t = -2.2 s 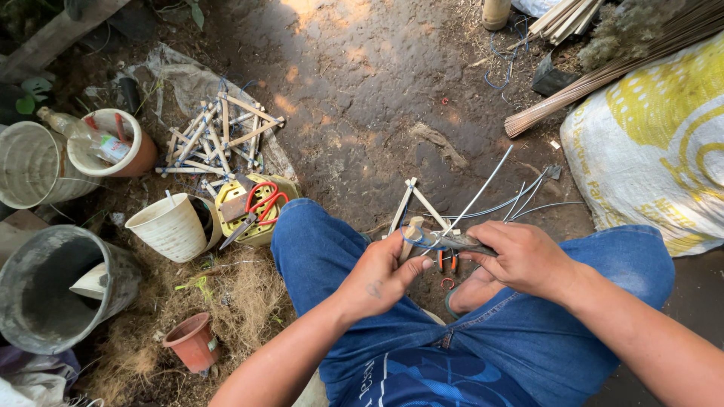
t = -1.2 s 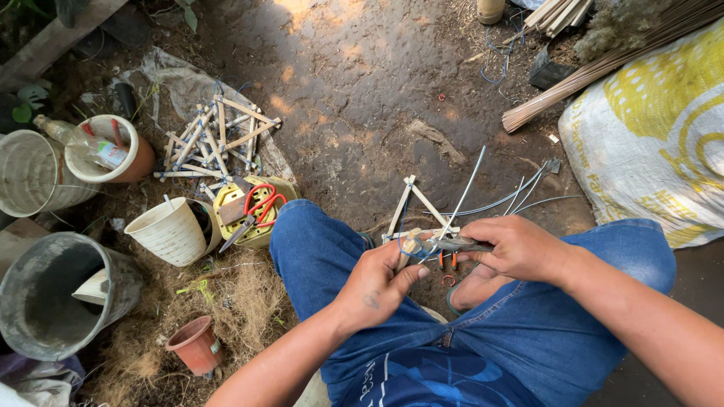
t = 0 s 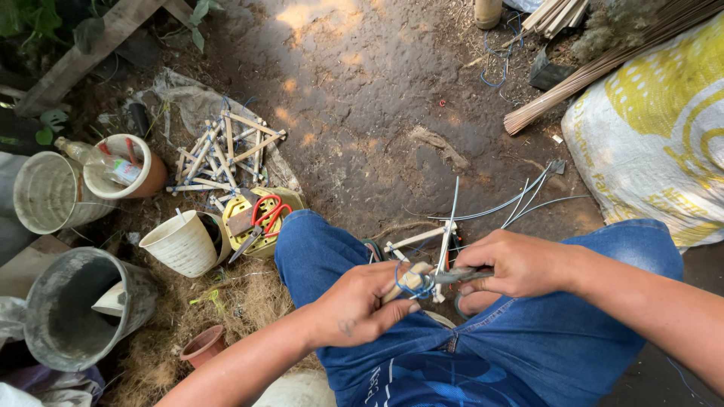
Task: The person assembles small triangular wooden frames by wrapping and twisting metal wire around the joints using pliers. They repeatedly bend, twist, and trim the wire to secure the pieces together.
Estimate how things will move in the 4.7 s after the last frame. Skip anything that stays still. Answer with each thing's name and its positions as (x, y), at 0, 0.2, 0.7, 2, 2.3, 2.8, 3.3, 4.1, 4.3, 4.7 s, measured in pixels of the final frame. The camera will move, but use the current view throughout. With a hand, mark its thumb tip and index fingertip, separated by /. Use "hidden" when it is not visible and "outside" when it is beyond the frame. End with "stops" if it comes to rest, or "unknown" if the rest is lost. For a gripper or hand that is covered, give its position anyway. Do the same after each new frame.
small wooden triangle frame with wide slats: (407, 283) (414, 302) (404, 250) (383, 238) (390, 238) (404, 230) (412, 223) (384, 223) (378, 223) (376, 232)
large gray metal pliers: (458, 275) (465, 284) (476, 217) (439, 223) (474, 216) (454, 199) (440, 197) (611, 28) (500, 209) (437, 273)
length of metal wire: (449, 232) (457, 242) (443, 187) (425, 204) (428, 209) (435, 232) (435, 206) (389, 256) (376, 271) (354, 295)
small wooden triangle frame with thin sticks: (425, 251) (424, 261) (424, 269) (397, 211) stops
left hand: (412, 309)/(429, 275) (415, 327)/(435, 294) (388, 264)/(404, 220) (393, 256)/(401, 249) (399, 250)/(396, 250) (389, 213)/(394, 218) (410, 246)/(411, 205) (391, 221)/(397, 214) (384, 221)/(390, 212) (384, 231)/(392, 223)
right hand: (470, 292)/(458, 281) (472, 304)/(459, 280) (481, 238)/(468, 211) (458, 244)/(441, 218) (467, 222)/(459, 202) (459, 218)/(464, 211) (471, 212)/(473, 205) (525, 136)/(516, 124) (486, 229)/(469, 210) (449, 279)/(406, 269)

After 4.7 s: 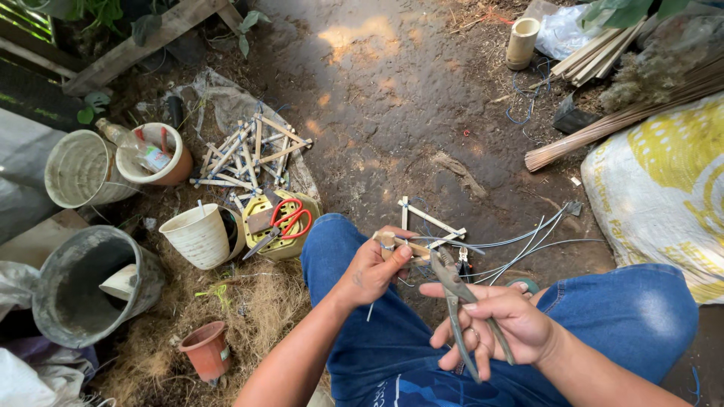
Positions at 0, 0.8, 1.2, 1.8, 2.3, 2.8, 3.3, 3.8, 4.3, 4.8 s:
large gray metal pliers: (458, 296) (452, 295) (453, 296) (449, 289) (446, 287) (455, 300) (450, 291) (443, 291) (432, 285) (445, 289)
length of metal wire: (371, 308) (465, 293) (472, 292) (445, 295) (427, 298) (439, 302) (441, 308) (437, 315) (439, 303) (433, 301)
left hand: (408, 248)/(416, 241) (418, 271)/(424, 257) (420, 268)/(418, 257) (424, 256)/(419, 260) (421, 254)/(420, 256) (417, 256)/(418, 251) (419, 259)/(418, 255) (420, 258)/(416, 259) (413, 244)/(414, 244) (409, 243)/(411, 237)
right hand: (471, 304)/(427, 288) (460, 306)/(427, 311) (456, 305)/(424, 307) (446, 305)/(445, 314) (440, 303)/(443, 311) (466, 311)/(429, 297) (451, 306)/(426, 301) (441, 309)/(435, 311) (436, 306)/(423, 303) (448, 304)/(415, 281)

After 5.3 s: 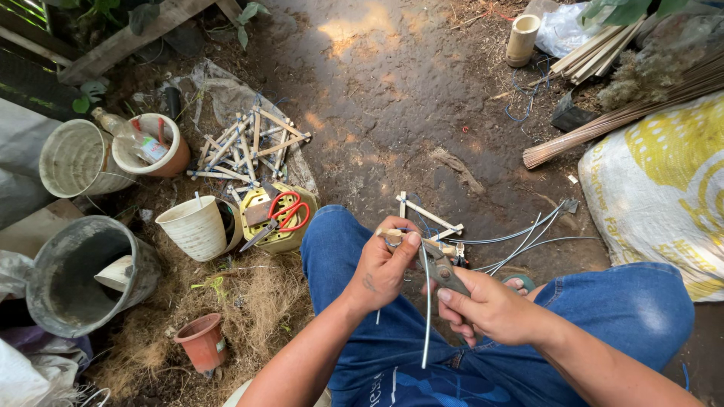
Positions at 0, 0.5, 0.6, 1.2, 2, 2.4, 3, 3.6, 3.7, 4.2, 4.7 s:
small wooden triangle frame with wide slats: (409, 241) (411, 243) (412, 244) (407, 233) (400, 214) (397, 209) (434, 206) (434, 216) (436, 215) (436, 215) (443, 224)
large gray metal pliers: (445, 275) (440, 272) (442, 271) (436, 255) (433, 228) (474, 202) (504, 167) (490, 190) (490, 187) (514, 196) (511, 193)
length of metal wire: (429, 303) (410, 304) (408, 305) (399, 288) (392, 261) (390, 220) (449, 189) (456, 192) (457, 190) (468, 174) (465, 168)
left hand: (414, 237)/(417, 237) (417, 238)/(416, 242) (418, 239)/(417, 244) (416, 224)/(415, 235) (407, 200)/(412, 212) (386, 184)/(400, 185) (412, 196)/(422, 180) (427, 199)/(450, 200) (429, 203)/(444, 196) (437, 205)/(438, 190) (412, 206)/(427, 207)
right hand: (441, 294)/(426, 294) (439, 292)/(437, 295) (442, 291)/(437, 287) (443, 273)/(448, 267) (439, 242)/(440, 234) (476, 229)/(465, 217) (468, 211)/(472, 167) (460, 234)/(472, 200) (461, 235)/(472, 204) (471, 226)/(485, 205) (484, 223)/(488, 206)

